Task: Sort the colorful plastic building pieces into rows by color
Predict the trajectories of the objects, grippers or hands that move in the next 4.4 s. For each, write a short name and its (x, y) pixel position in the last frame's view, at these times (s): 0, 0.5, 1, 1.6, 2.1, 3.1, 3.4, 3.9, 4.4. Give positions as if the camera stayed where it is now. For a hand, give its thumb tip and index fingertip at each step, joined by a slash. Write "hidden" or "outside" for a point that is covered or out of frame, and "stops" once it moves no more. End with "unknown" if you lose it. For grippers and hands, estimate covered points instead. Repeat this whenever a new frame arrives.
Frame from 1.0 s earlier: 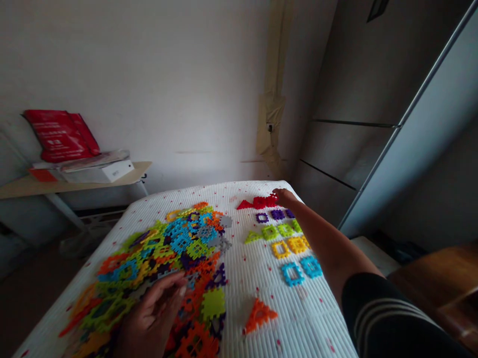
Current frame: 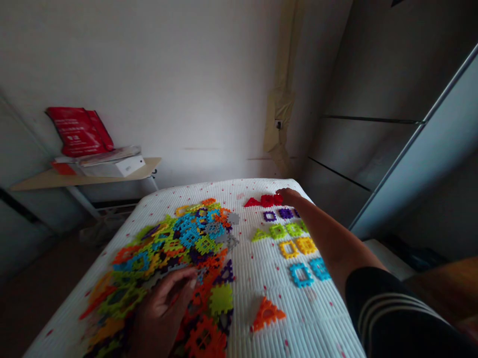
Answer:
red square building piece: hidden hidden hidden (166, 276) (195, 270) (205, 276) (208, 278) (212, 280) (213, 281)
left hand: (193, 280)/(192, 273) (153, 291)/(166, 287) (166, 295)/(164, 296) (158, 281)/(158, 284) (186, 272)/(186, 270) (195, 285)/(192, 284) (199, 287)/(198, 285) (202, 289)/(203, 286) (205, 287)/(202, 274)
right hand: (282, 203)/(276, 194) (273, 227)/(266, 217) (254, 303)/(241, 303) (255, 300)/(242, 297) (260, 286)/(246, 284) (246, 296)/(242, 295) (244, 295)/(238, 296) (246, 287)/(235, 286) (226, 282)/(223, 277)

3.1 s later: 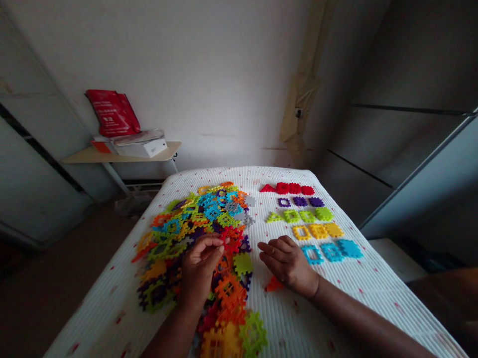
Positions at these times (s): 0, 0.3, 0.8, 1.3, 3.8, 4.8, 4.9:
red square building piece: (232, 240) (235, 241) (238, 243) (240, 244) (284, 185) stops
right hand: (264, 260)/(260, 260) (263, 259)/(258, 260) (265, 254)/(256, 251) (249, 246)/(246, 243) (290, 190)/(284, 180) (288, 192)/(279, 182) (280, 203)/(271, 195)

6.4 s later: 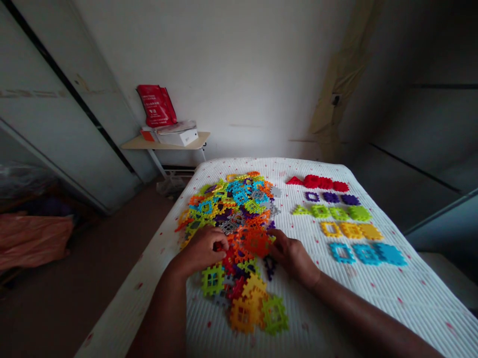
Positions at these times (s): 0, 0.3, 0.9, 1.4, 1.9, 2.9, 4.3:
red square building piece: hidden hidden hidden (239, 239) (267, 240) (273, 238) (328, 179)
left hand: (223, 251)/(227, 250) (225, 258)/(229, 256) (229, 257)/(233, 260) (231, 238)/(229, 238) (250, 238)/(257, 241) (265, 246)/(263, 248) (257, 239)/(259, 241)
right hand: (273, 246)/(266, 233) (272, 246)/(267, 233) (273, 247)/(269, 237) (273, 245)/(268, 239) (271, 258)/(268, 226) (275, 252)/(270, 228) (328, 185)/(328, 176)

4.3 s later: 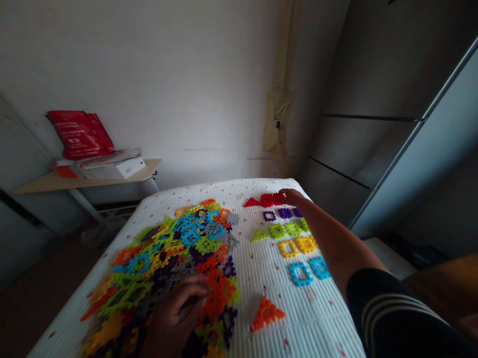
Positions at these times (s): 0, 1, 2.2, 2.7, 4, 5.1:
red square building piece: outside outside outside (204, 293) (281, 193) (279, 196)
left hand: (203, 298)/(207, 298) (170, 294)/(174, 294) outside (188, 314)/(197, 314) (207, 307)/(215, 297) (205, 307)/(213, 298)
right hand: (281, 202)/(280, 193) (274, 271)/(265, 265) (244, 339)/(237, 345) (242, 294)/(237, 279) (285, 197)/(280, 186) (284, 201)/(277, 190)

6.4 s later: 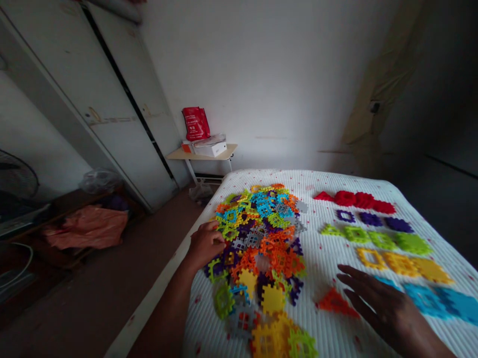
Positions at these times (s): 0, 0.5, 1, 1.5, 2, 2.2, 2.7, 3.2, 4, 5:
red square building piece: hidden hidden (236, 241) (233, 237) (279, 241) (292, 242) (303, 248) (339, 218) (369, 195) (366, 197)
left hand: (221, 243)/(222, 243) (230, 245)/(232, 237) (234, 246)/(234, 240) (233, 237)/(227, 239) (275, 232)/(270, 229) (289, 235)/(286, 231) (300, 244)/(295, 230) (305, 240)/(292, 224) (294, 241)/(287, 235) (255, 226)/(254, 222)
right hand: (354, 296)/(337, 280) (349, 296)/(334, 284) (347, 295)/(329, 284) (347, 292)/(330, 282) (334, 270)/(322, 256) (323, 268)/(315, 245) (315, 262)/(307, 239) (348, 227)/(345, 209) (376, 202)/(369, 187) (376, 209)/(369, 196)

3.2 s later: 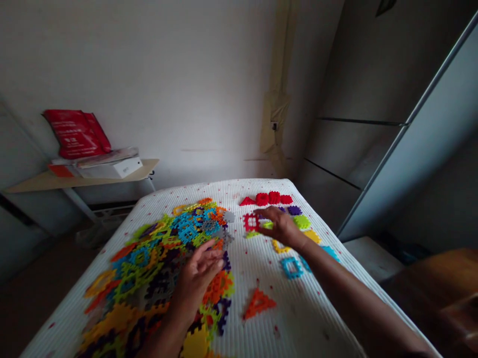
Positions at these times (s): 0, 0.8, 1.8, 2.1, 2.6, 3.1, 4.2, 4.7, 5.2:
red square building piece: (252, 222) (276, 193) (273, 197) stops
orange triangle building piece: (258, 303) (258, 303) (258, 303) (258, 303) (257, 305) (234, 305) (228, 307) (230, 317) (230, 317)
purple square building piece: hidden hidden hidden hidden hidden hidden (155, 273) (187, 267) (191, 277)
left hand: (222, 258)/(214, 242) (213, 262)/(210, 257) (164, 265)/(167, 258) (124, 279)/(132, 274) (137, 290)/(147, 286) (154, 289)/(160, 274) (145, 270)/(146, 259) (176, 273)/(177, 256) (182, 280)/(181, 275)
right hand: (259, 228)/(255, 213) (282, 197)/(276, 187) (278, 205)/(273, 195) (262, 285)/(249, 278) (259, 306)/(253, 304) (231, 312)/(227, 298) (234, 314)/(226, 302) (239, 296)/(233, 294) (237, 287)/(233, 287)

